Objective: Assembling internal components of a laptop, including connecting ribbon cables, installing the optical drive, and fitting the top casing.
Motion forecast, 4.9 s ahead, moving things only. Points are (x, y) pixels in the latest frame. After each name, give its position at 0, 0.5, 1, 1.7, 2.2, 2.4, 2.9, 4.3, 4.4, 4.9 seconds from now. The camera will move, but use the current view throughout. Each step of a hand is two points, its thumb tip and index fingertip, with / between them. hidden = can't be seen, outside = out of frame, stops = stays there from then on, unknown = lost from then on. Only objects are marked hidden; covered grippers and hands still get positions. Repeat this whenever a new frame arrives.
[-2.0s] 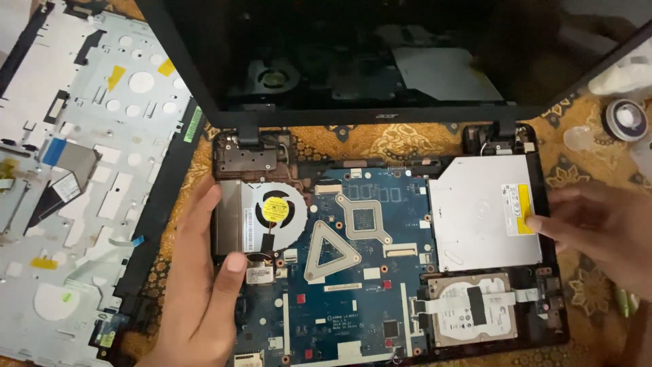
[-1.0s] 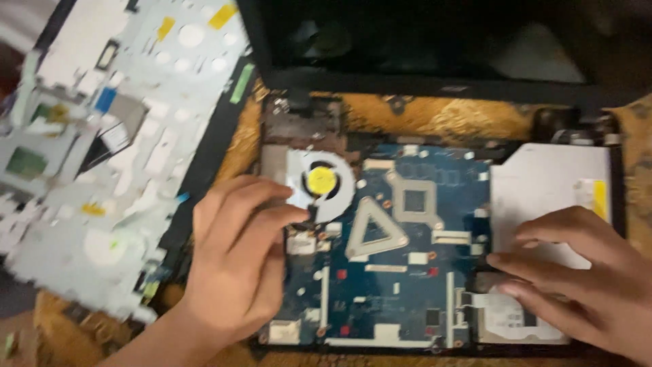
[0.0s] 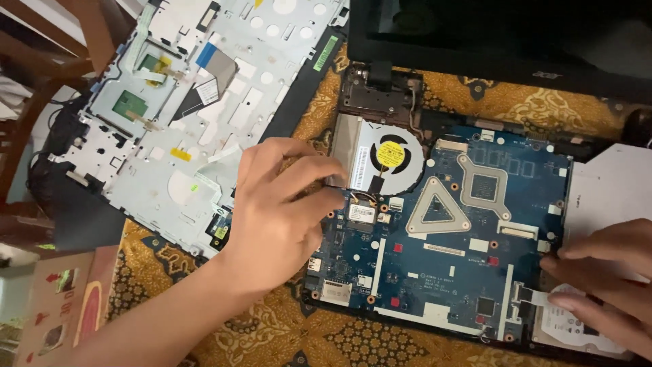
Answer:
left hand: (301, 195)/(333, 208) (296, 186)/(325, 209) (299, 185)/(334, 201) (316, 190)/(355, 205) (380, 272)/(410, 259) (382, 260)/(404, 250) (370, 252)/(389, 251) (389, 301)/(387, 301) (388, 303)/(388, 300) (379, 272)/(372, 272)
right hand: (571, 302)/(551, 248) (563, 303)/(541, 254) (554, 299)/(547, 262) (573, 283)/(544, 245) (572, 283)/(546, 249) (568, 292)/(542, 245) (569, 289)/(545, 241) outside/(475, 322) outside/(475, 323) outside/(496, 306)

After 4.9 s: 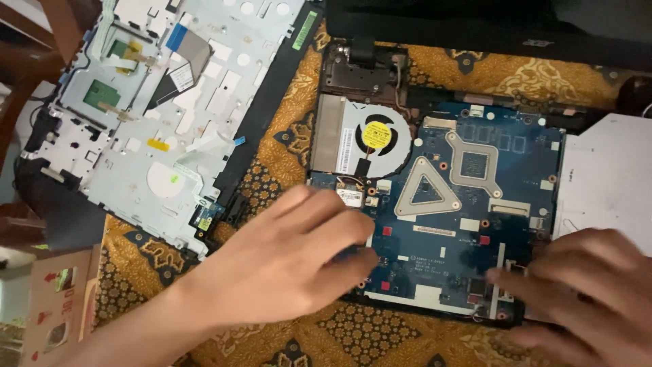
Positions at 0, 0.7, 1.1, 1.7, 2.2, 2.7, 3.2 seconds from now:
left hand: (368, 257)/(360, 257) (359, 267)/(334, 294) (370, 275)/(329, 301) (322, 223)/(367, 216) (315, 223)/(376, 205) (297, 208)/(358, 189) (287, 192)/(321, 187)
right hand: (518, 348)/(490, 285) (541, 321)/(515, 247) (537, 321)/(514, 246) (544, 320)/(518, 245) (527, 316)/(513, 245) (515, 244)/(527, 187) (518, 214)/(532, 153)

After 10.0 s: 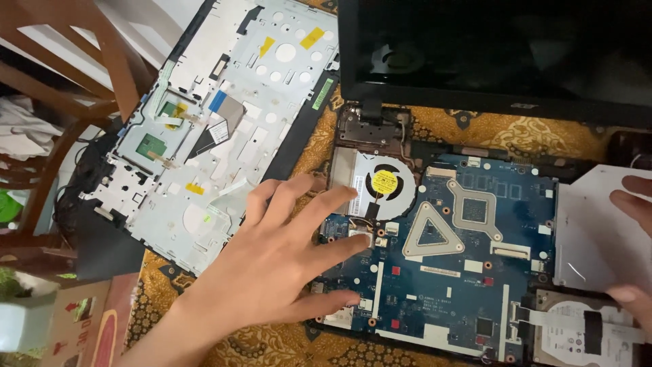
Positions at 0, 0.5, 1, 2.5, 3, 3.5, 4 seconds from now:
left hand: (360, 298)/(363, 244) (361, 300)/(359, 248) (360, 304)/(357, 256) (348, 329)/(369, 239) (351, 339)/(373, 243) (341, 297)/(320, 183) (92, 191)/(99, 181)

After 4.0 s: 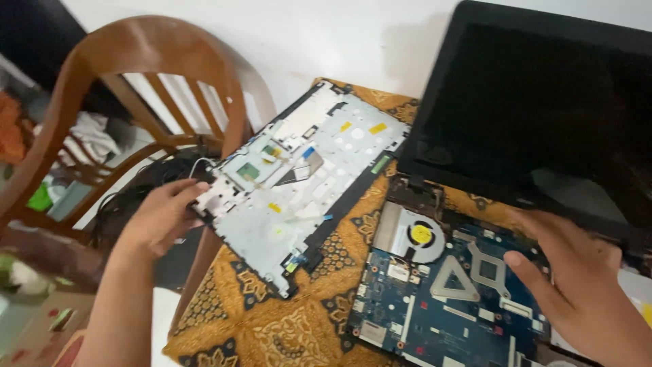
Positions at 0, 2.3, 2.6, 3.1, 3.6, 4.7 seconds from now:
laptop top casing with silver metal underside: (304, 175) (563, 112) (599, 153) (583, 173) (580, 189) (514, 235)
left hand: (209, 186)/(205, 182) (301, 36)/(288, 62) (418, 82)/(385, 90) (433, 104)/(420, 93) (428, 118)/(423, 99) (386, 241)/(409, 249)
right hand: (507, 255)/(514, 215) outside outside outside outside outside

